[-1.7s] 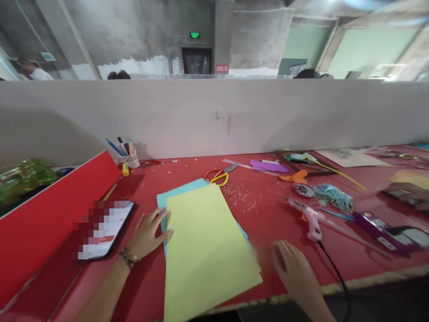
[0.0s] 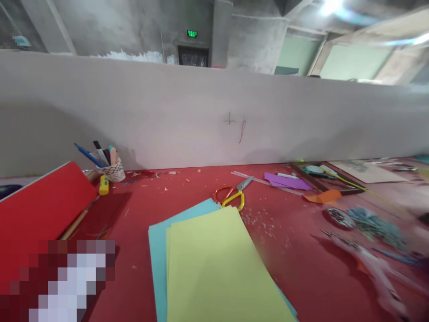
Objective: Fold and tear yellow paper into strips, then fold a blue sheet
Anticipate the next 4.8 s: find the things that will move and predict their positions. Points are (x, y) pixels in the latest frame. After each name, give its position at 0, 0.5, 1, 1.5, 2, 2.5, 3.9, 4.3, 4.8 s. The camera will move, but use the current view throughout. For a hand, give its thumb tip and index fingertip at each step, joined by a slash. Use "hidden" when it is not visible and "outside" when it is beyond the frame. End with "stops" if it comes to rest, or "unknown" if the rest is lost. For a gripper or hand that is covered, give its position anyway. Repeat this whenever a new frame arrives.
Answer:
scissors with yellow and red handles: (233, 194) (233, 194) (229, 193) (228, 183) stops
stack of colored paper sheets: (214, 268) (214, 268) (214, 268) (214, 268) (225, 313) outside outside outside outside
yellow paper sheet: (218, 271) (218, 271) (218, 271) (218, 271) (230, 319) outside outside outside outside
small white scrap: hidden hidden hidden hidden (220, 242) (220, 242) (399, 217) hidden hidden
left hand: (153, 315)/(173, 289) outside/(168, 272) (181, 294)/(180, 252) (182, 295)/(179, 253) (184, 318)/(175, 275) (169, 299)/(161, 263) (166, 310)/(163, 272) (151, 320)/(150, 284) outside/(146, 300)

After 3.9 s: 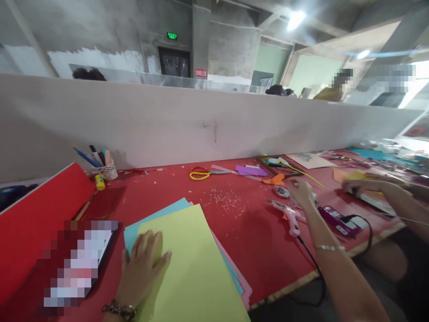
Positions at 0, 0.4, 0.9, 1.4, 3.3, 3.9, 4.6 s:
stack of colored paper sheets: (188, 268) (188, 268) (192, 277) (212, 237) hidden (183, 179) (183, 179)
yellow paper sheet: (189, 271) (189, 271) (194, 279) (216, 238) hidden hidden (189, 178)
left hand: (162, 253)/(158, 234) (152, 254)/(149, 240) (142, 260)/(148, 245) (139, 271)/(146, 258) (145, 272)/(153, 269) (146, 271)/(152, 270) (100, 249)/(115, 234)
right hand: (280, 184)/(275, 184) (207, 258)/(205, 235) (204, 249)/(204, 228) (218, 207)/(215, 199) unknown

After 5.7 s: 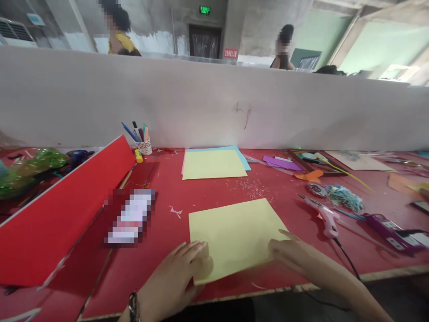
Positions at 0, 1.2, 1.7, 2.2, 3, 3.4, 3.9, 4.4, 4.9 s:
yellow paper sheet: (238, 238) (232, 210) (232, 202) (237, 210) stops
left hand: (196, 281)/(211, 256) (209, 205)/(205, 202) (208, 196)/(202, 206) (215, 200)/(211, 206) (214, 199)/(210, 208) (213, 197)/(212, 204) (213, 197)/(210, 205) stops
right hand: (273, 250)/(275, 265) (243, 192)/(243, 198) (246, 189)/(244, 195) (235, 193)/(236, 201) (235, 195)/(235, 196) (239, 192)/(240, 199) stops

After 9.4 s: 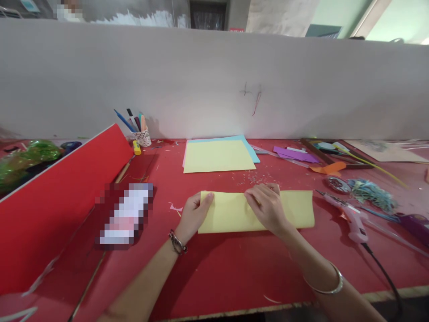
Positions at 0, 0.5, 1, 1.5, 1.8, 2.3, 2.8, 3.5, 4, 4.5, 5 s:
yellow paper sheet: (248, 212) (248, 212) (248, 213) (248, 212) (248, 213) (249, 214) (251, 217) (248, 225) (249, 222) (235, 227) (208, 245)
left hand: (215, 193)/(214, 206) (216, 192)/(213, 203) (219, 198)/(214, 208) (219, 195)/(214, 211) (220, 196)/(218, 208) (217, 196)/(214, 208) (215, 195)/(213, 185) (200, 201)/(198, 195) (189, 195)/(186, 181) (205, 211)/(206, 218) (214, 220)/(209, 224)
right hand: (248, 192)/(249, 201) (246, 192)/(246, 201) (246, 193)/(245, 201) (246, 192)/(245, 200) (245, 191)/(244, 198) (243, 195)/(244, 203) (241, 198)/(241, 207) (236, 207)/(237, 215) (237, 203)/(239, 211) (234, 209)/(237, 213) (226, 217)/(235, 223)

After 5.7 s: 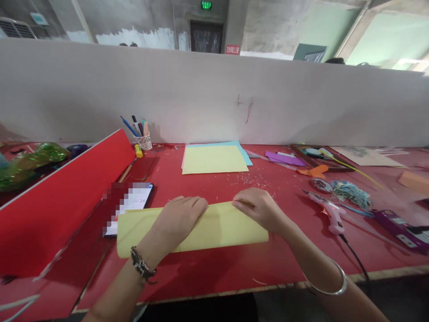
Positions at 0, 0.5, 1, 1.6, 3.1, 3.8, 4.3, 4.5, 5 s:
yellow paper sheet: (198, 229) (191, 230) (197, 232) (196, 233) (193, 239) (192, 239) (194, 248) (195, 242) (156, 237)
left hand: (197, 209)/(199, 214) (190, 208)/(189, 219) (211, 207)/(205, 210) (209, 204)/(200, 212) (211, 207)/(204, 213) (210, 208)/(201, 214) (215, 218)/(212, 226) (212, 213)/(207, 218) (166, 205)/(165, 209)
right hand: (233, 201)/(235, 209) (244, 194)/(241, 206) (243, 197)/(251, 215) (246, 198)/(258, 219) (245, 203)/(259, 222) (245, 203)/(257, 223) (232, 217)/(229, 225) (239, 207)/(236, 213) (260, 249)/(255, 248)

